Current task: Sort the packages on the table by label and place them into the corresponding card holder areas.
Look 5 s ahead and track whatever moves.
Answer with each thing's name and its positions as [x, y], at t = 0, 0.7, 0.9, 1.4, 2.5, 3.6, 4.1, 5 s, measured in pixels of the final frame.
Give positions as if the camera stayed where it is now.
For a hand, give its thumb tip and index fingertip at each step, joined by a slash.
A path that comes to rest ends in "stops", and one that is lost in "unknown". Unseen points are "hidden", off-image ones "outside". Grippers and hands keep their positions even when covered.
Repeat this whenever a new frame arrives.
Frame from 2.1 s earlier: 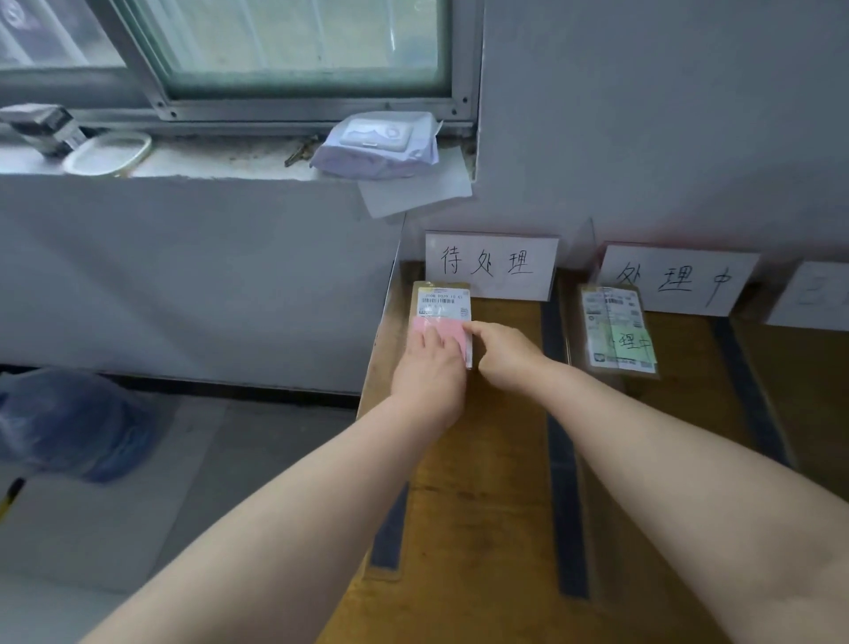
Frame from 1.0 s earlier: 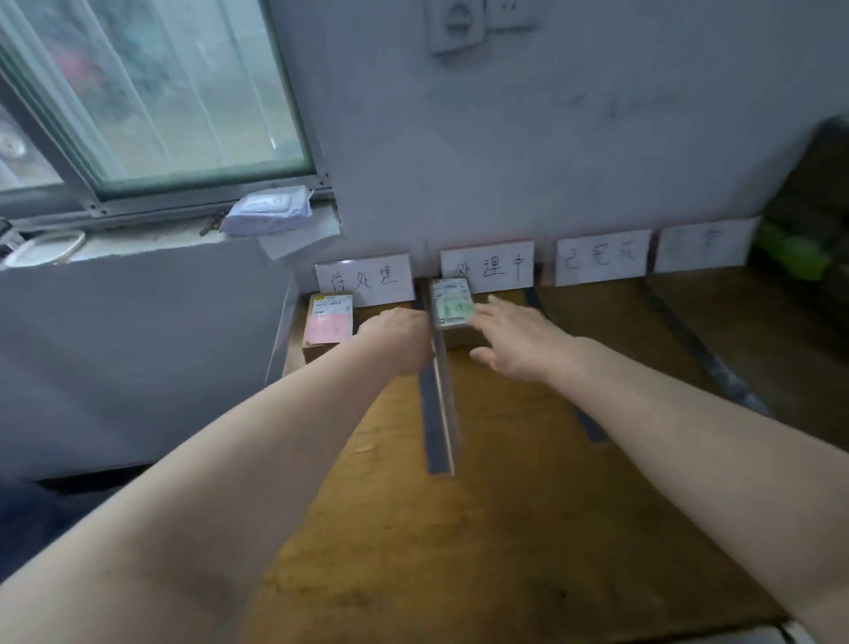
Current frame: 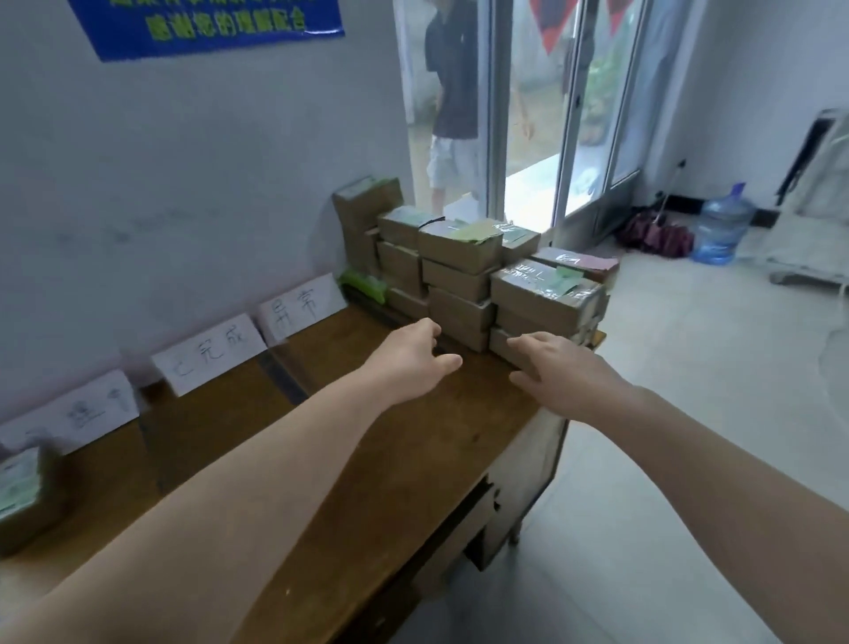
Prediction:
larger taped box with green 待处理 note: [545, 295] [545, 295] [545, 295] [547, 294] [518, 298] [247, 573] outside outside
cardboard box with pink 处理中 note: [578, 268] [578, 268] [578, 268] [578, 261] [568, 269] [328, 445] [128, 595] outside
left hand: [459, 353]/[439, 322] [521, 282]/[497, 278] [520, 279]/[492, 283] [544, 278]/[535, 296] [532, 299]/[524, 302] [246, 620]/[225, 626] outside outside
right hand: [508, 368]/[504, 332] [588, 279]/[580, 265] [601, 269]/[589, 257] [593, 273]/[596, 232] [595, 297]/[595, 240] [374, 501]/[345, 411] outside/[146, 551] outside

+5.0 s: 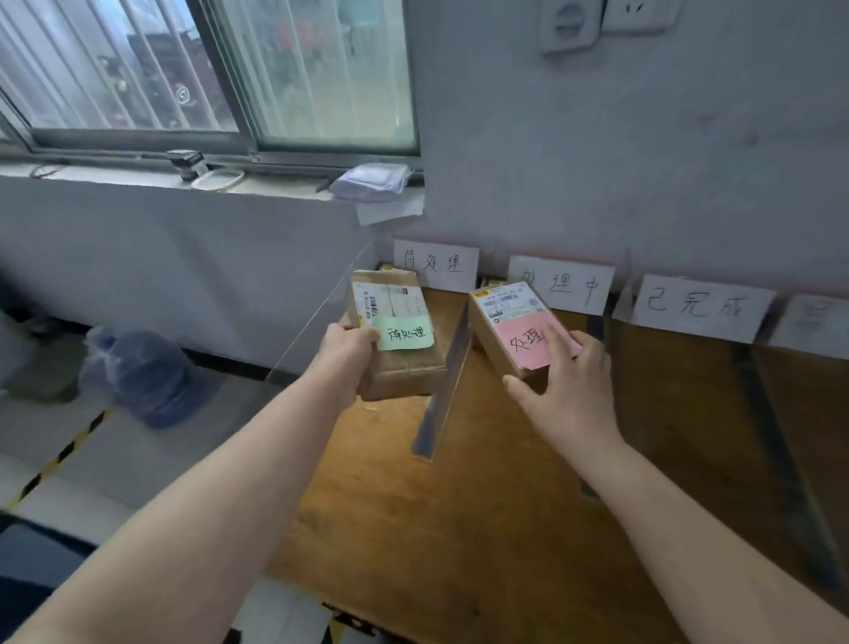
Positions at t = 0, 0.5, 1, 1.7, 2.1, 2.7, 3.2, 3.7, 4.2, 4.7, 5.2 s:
larger taped box with green 待处理 note: [395, 332] [445, 308] [444, 324] [436, 302] [436, 297] [430, 305] stops
cardboard box with pink 处理中 note: [521, 332] [525, 311] [525, 315] [568, 318] [552, 324] [548, 318] stops
left hand: [370, 331]/[367, 327] [414, 291]/[412, 290] [437, 323]/[439, 289] [437, 318]/[448, 283] [433, 306]/[453, 273] [438, 299]/[462, 276] [496, 356]/[519, 347] outside outside outside outside
right hand: [502, 372]/[550, 316] [491, 338]/[538, 295] [495, 338]/[541, 299] [533, 336]/[583, 311] [527, 344]/[564, 317] [516, 347]/[539, 323] [528, 418]/[548, 377] outside outside outside outside

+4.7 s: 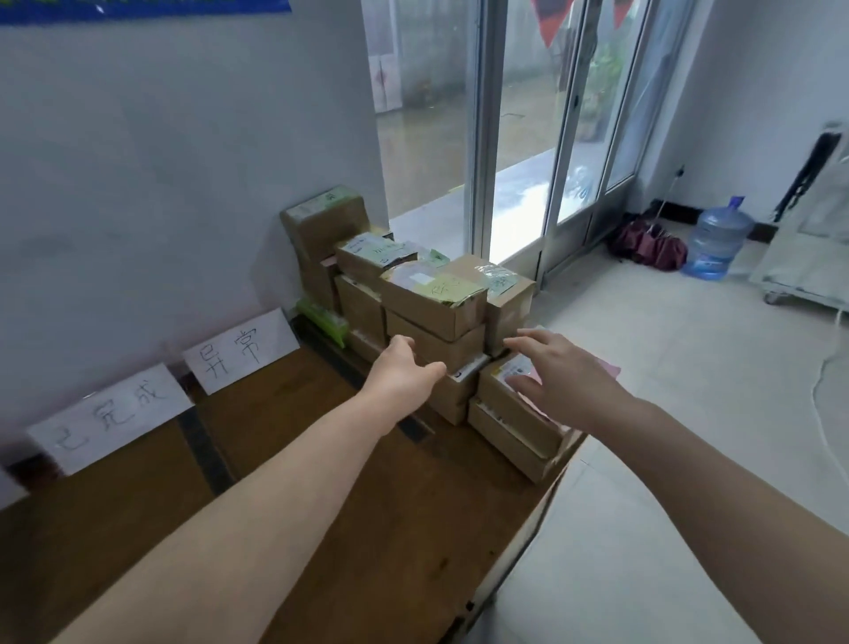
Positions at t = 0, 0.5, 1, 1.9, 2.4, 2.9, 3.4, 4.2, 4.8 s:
cardboard box with yellow 待处理 note: [434, 297] [431, 296] [408, 294] [340, 341] [309, 365] outside outside outside outside
cardboard box with green 处理中 note: [435, 343] [435, 343] [435, 343] [420, 327] [385, 316] [182, 507] outside outside outside
left hand: [441, 359]/[409, 335] [416, 283]/[395, 307] [410, 283]/[395, 301] [337, 335]/[326, 353] [307, 371]/[279, 391] outside unknown
right hand: [504, 373]/[500, 336] [476, 300]/[456, 263] [468, 305]/[440, 256] [414, 365]/[425, 292] [405, 354]/[390, 298] [211, 576]/[188, 467] outside outside outside

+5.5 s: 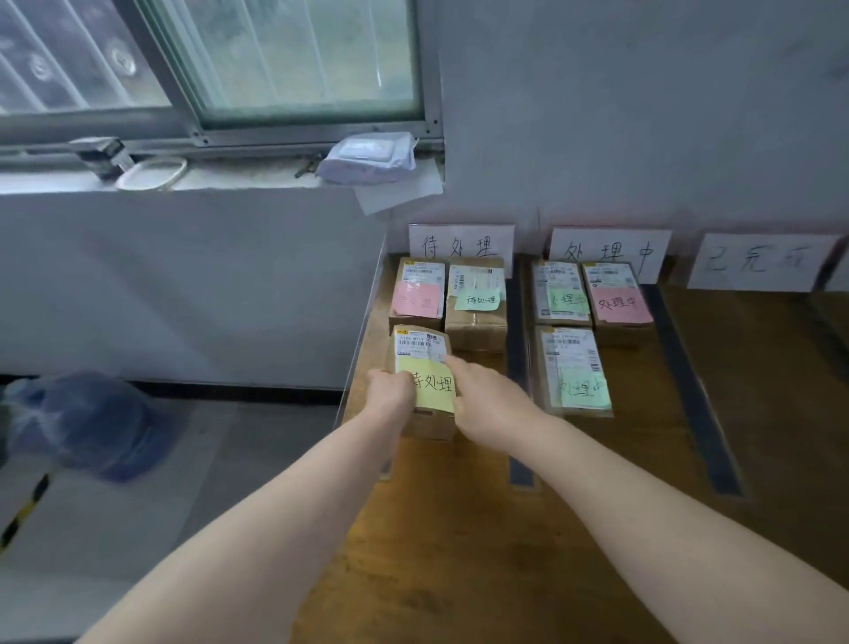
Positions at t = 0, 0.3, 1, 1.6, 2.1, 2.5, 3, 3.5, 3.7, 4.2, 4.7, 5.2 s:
cardboard box with yellow 待处理 note: [423, 377] [406, 375] [410, 364] [407, 367] [398, 364] stops
left hand: [402, 377]/[398, 374] [403, 387]/[399, 371] [401, 379]/[403, 352] [357, 398]/[365, 385] [421, 396]/[434, 375] [670, 480]/[664, 439] outside outside outside outside outside outside
right hand: [452, 394]/[437, 353] [444, 413]/[424, 372] [435, 407]/[418, 366] [415, 416]/[410, 375] [460, 416]/[450, 370] [763, 534]/[752, 468] unknown

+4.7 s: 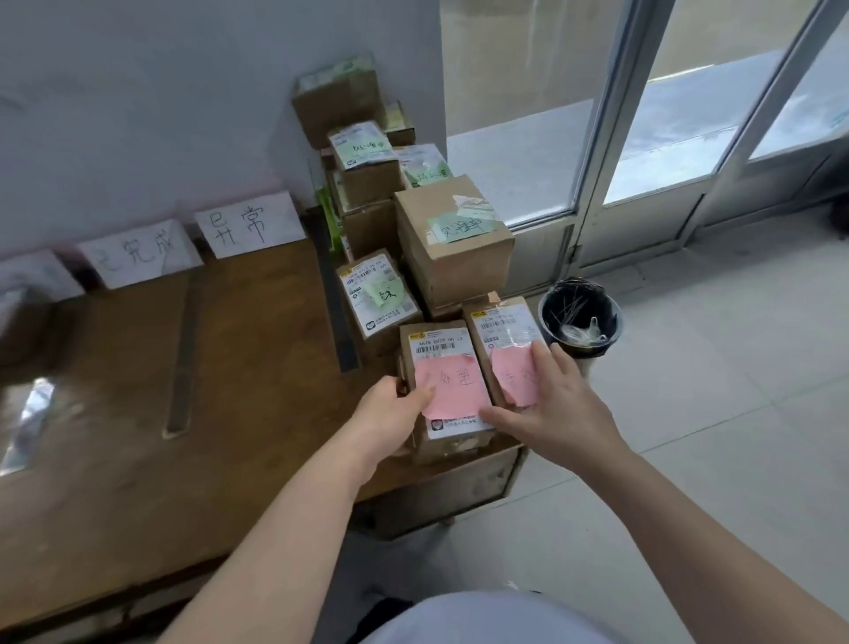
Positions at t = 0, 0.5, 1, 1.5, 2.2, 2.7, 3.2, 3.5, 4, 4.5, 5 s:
cardboard box with pink 待处理 note across its label: [444, 385] [430, 373] [180, 420] outside outside outside outside outside outside outside outside
cardboard box with pink 待处理 note at one end: [512, 352] [514, 354] [286, 356] outside outside outside outside outside outside outside outside
left hand: [431, 379]/[420, 382] [417, 384]/[394, 375] [151, 448]/[162, 442] outside outside outside outside outside outside outside outside
right hand: [481, 409]/[533, 336] [506, 408]/[548, 327] [289, 424]/[320, 305] outside outside outside outside outside outside outside outside

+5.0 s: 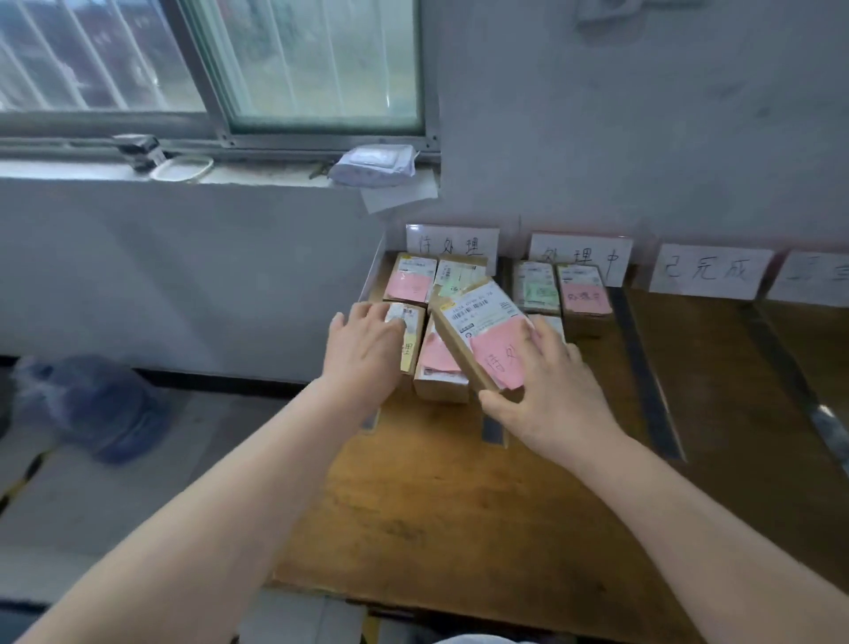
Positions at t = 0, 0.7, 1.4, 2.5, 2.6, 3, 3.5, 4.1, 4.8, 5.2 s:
cardboard box with pink 待处理 note at one end: [486, 337] [386, 418] [374, 420] [385, 421] stops
left hand: [384, 347]/[399, 323] [325, 369]/[340, 345] [336, 381]/[348, 367] outside outside outside outside outside outside outside
right hand: [473, 390]/[514, 311] [350, 460]/[398, 396] [355, 467]/[383, 401] outside outside outside outside outside outside outside

